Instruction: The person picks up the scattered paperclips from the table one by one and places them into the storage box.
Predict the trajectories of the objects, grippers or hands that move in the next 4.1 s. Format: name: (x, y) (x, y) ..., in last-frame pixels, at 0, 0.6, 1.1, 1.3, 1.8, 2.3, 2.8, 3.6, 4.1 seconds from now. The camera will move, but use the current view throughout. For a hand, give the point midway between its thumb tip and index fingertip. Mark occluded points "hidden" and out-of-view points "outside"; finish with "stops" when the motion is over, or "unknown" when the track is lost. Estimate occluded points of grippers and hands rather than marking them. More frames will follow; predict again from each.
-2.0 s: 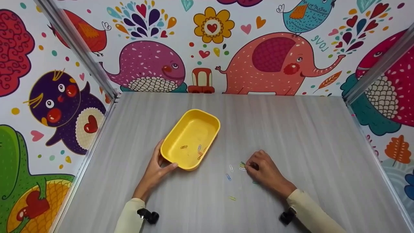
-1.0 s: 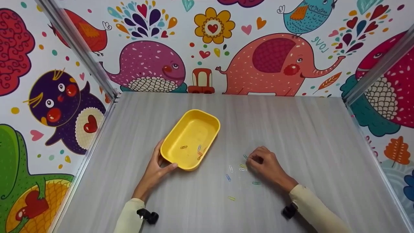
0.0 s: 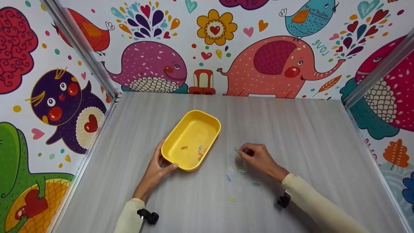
green paperclip: (236, 150) (230, 148) (226, 144) (224, 142) (219, 140) (215, 137) (211, 134) (207, 133) (202, 132)
right hand: (238, 156) (233, 155) (228, 150) (226, 148) (220, 145) (216, 142) (213, 139) (209, 136) (204, 136)

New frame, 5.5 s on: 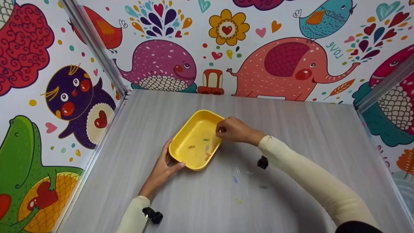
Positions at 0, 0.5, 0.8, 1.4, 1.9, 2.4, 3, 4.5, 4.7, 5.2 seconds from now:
right hand: (215, 138) (228, 139) (230, 144) (238, 152) (240, 162) (243, 164) (248, 168) (252, 178) stops

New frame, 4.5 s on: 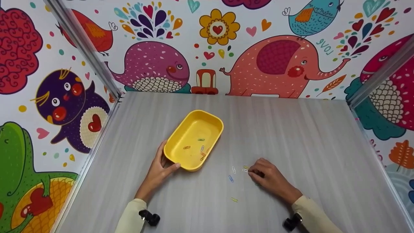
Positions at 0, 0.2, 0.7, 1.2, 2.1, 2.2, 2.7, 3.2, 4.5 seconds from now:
white paperclip: (245, 170) (246, 170) (245, 170) (245, 169) (245, 169) (246, 169) (246, 165) (243, 160) (232, 153)
right hand: (248, 176) (248, 177) (247, 177) (248, 176) (249, 175) (248, 174) (249, 171) (245, 167) (235, 159)

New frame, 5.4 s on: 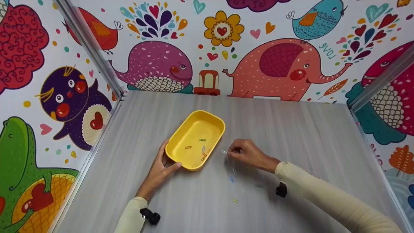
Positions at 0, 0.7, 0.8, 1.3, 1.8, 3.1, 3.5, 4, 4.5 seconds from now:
white paperclip: (224, 152) (218, 151) (217, 151) (211, 151) (207, 151) (197, 153) (193, 151) (190, 151) hidden
right hand: (227, 157) (220, 155) (219, 155) (212, 154) (207, 152) (197, 153) (194, 154) (191, 153) (197, 152)

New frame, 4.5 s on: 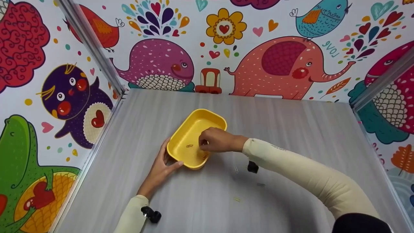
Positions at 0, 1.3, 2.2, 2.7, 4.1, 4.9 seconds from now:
yellow paperclip: (248, 167) (248, 167) (248, 167) (248, 167) (248, 168) (246, 155)
right hand: (199, 151) (235, 156) (246, 166) (250, 169) (251, 172) (248, 161)

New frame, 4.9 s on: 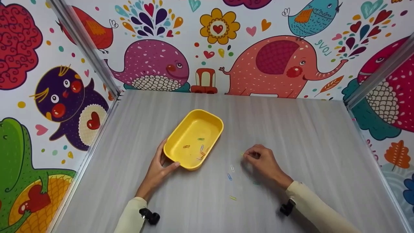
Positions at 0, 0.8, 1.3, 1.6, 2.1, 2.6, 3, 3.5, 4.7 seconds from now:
yellow paperclip: (242, 154) (223, 141) (215, 135) (210, 134) (205, 132) (201, 132) (196, 130) (196, 129) (195, 122)
right hand: (244, 159) (226, 146) (216, 137) (211, 137) (207, 134) (204, 134) (198, 132) (199, 133) (196, 128)

